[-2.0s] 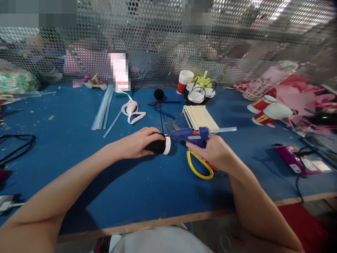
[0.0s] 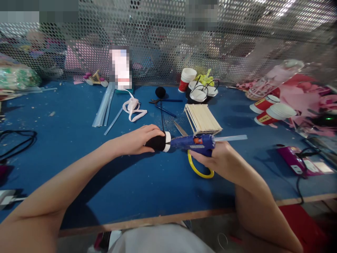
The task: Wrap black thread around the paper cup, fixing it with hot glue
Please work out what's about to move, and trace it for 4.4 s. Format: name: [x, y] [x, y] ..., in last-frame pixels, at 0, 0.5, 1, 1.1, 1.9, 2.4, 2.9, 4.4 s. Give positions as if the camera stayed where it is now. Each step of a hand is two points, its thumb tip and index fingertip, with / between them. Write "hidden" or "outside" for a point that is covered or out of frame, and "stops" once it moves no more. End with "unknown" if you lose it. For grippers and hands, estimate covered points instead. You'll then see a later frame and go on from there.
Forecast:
paper cup wrapped in black thread: [159, 142] [159, 142] [160, 143] [160, 143] [159, 143] [159, 143] [159, 143] [164, 158]
blue hot glue gun: [196, 143] [196, 141] [194, 135] [192, 135] [196, 143] [195, 144] [196, 144] [210, 120]
black thread strand: [162, 120] [162, 120] [162, 120] [162, 120] [162, 120] [162, 120] [162, 120] [169, 131]
left hand: [154, 150]/[165, 137] [154, 150]/[165, 137] [154, 150]/[165, 139] [154, 151]/[165, 139] [154, 151]/[165, 138] [154, 151]/[165, 138] [154, 151]/[165, 137] [158, 169]/[171, 153]
right hand: [191, 150]/[194, 150] [192, 148]/[192, 146] [188, 142]/[195, 146] [187, 141]/[195, 146] [193, 151]/[193, 149] [191, 152]/[194, 149] [190, 152]/[193, 150] [168, 135]/[164, 138]

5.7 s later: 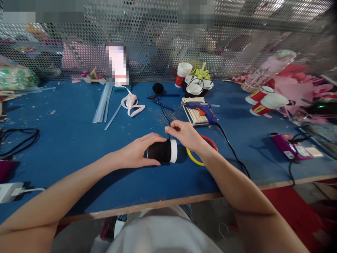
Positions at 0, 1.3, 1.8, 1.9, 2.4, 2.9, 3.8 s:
paper cup wrapped in black thread: [163, 151] [164, 146] [160, 136] [161, 134] [160, 134] [163, 144] [159, 136]
black thread strand: [169, 125] [169, 122] [161, 115] [161, 115] [161, 115] [157, 118] [154, 113]
left hand: [160, 164]/[168, 141] [160, 156]/[167, 138] [159, 148]/[163, 128] [160, 146]/[163, 125] [162, 144]/[160, 121] [164, 156]/[168, 131] [159, 146]/[161, 128]
right hand: [166, 128]/[170, 134] [165, 126]/[172, 133] [173, 120]/[173, 131] [171, 124]/[171, 132] [175, 122]/[171, 120] [163, 111]/[154, 124] [205, 112]/[206, 114]

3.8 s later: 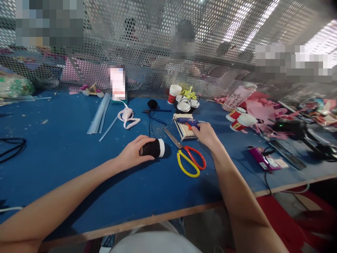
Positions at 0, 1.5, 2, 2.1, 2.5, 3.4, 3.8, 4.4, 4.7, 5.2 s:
blue hot glue gun: [192, 124] [182, 141] [182, 141] [181, 140] [181, 141] [183, 144] [182, 145] [182, 146] stops
left hand: [153, 158]/[156, 141] [149, 152]/[153, 138] [148, 153]/[153, 139] [148, 153]/[154, 139] [149, 153]/[153, 139] [150, 152]/[153, 136] stops
right hand: [194, 127]/[194, 128] [175, 147]/[180, 151] [176, 147]/[179, 151] [176, 146]/[178, 148] [176, 147]/[177, 147] [179, 153]/[178, 150] [178, 154]/[176, 152] [179, 152]/[177, 153] stops

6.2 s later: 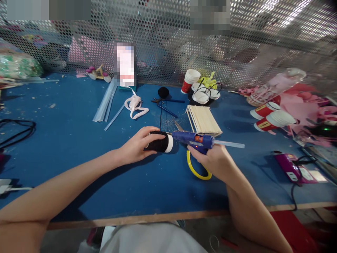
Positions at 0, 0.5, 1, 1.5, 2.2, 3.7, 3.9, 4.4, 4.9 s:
paper cup wrapped in black thread: [161, 143] [157, 139] [156, 138] [158, 139] [160, 142] [164, 152] [165, 152] [166, 155] [168, 156]
blue hot glue gun: [196, 141] [197, 144] [196, 147] [200, 144] [197, 135] [211, 123] stops
black thread strand: [161, 120] [161, 120] [161, 120] [161, 120] [161, 120] [167, 130] [174, 136] [178, 136] [178, 132]
left hand: [155, 150]/[164, 138] [157, 149]/[161, 131] [157, 146]/[158, 129] [157, 150]/[161, 131] [157, 151]/[163, 136] [162, 164]/[169, 145] [162, 165]/[168, 137] [163, 167]/[170, 143] [164, 169]/[173, 146]
right hand: [193, 146]/[190, 146] [200, 151]/[189, 151] [195, 153]/[189, 154] [196, 150]/[190, 150] [188, 143]/[191, 148] [162, 135]/[160, 135] [170, 129]/[172, 131] [176, 126]/[180, 132] [172, 133]/[177, 138]

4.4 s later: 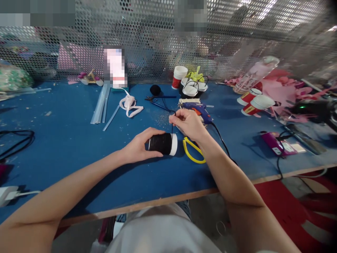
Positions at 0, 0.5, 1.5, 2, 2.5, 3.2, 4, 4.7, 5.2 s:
paper cup wrapped in black thread: [163, 144] [165, 144] [165, 143] [160, 135] [157, 134] [164, 148] [161, 141] [156, 133] [156, 134]
blue hot glue gun: [201, 112] [201, 112] [201, 112] [201, 112] [201, 112] [201, 112] [202, 106] [190, 125] [190, 127]
black thread strand: [172, 126] [172, 122] [169, 122] [161, 115] [161, 115] [155, 119] [157, 112] stops
left hand: [163, 155]/[166, 133] [163, 157]/[168, 134] [162, 155]/[167, 134] [160, 146]/[161, 127] [160, 143]/[158, 124] [163, 159]/[168, 136] [160, 149]/[164, 132] [154, 141]/[158, 126] [154, 141]/[159, 127]
right hand: [169, 117]/[174, 123] [167, 124]/[172, 129] [165, 127]/[171, 131] [171, 119]/[172, 130] [171, 129]/[169, 129] [158, 119]/[154, 130] [202, 113]/[206, 107] [183, 132]/[185, 134] [183, 134]/[186, 136]

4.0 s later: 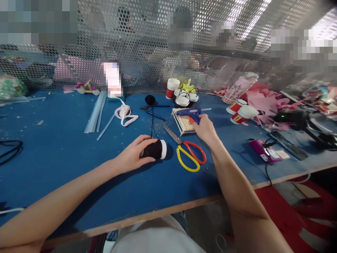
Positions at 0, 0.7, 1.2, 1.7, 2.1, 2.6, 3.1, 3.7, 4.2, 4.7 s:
paper cup wrapped in black thread: [155, 150] [150, 142] [150, 143] [150, 142] [150, 142] [149, 140] [148, 140] [148, 140] [149, 141] [151, 144]
blue hot glue gun: [193, 115] [182, 134] [182, 137] [182, 137] [183, 139] [183, 140] [181, 143] [180, 145] [182, 142] [182, 140]
left hand: [153, 158]/[157, 141] [148, 150]/[152, 135] [148, 150]/[153, 136] [148, 149]/[152, 136] [148, 149]/[153, 135] [149, 148]/[151, 132] [150, 148]/[149, 132] [149, 147]/[149, 131] [150, 150]/[151, 133] [150, 153]/[153, 135]
right hand: [193, 122]/[197, 117] [176, 141]/[178, 142] [176, 143]/[179, 145] [176, 143]/[178, 143] [177, 145]/[178, 142] [179, 147]/[177, 148] [180, 146]/[177, 149] [180, 149]/[176, 150] [180, 146]/[178, 148] [179, 145]/[179, 146]

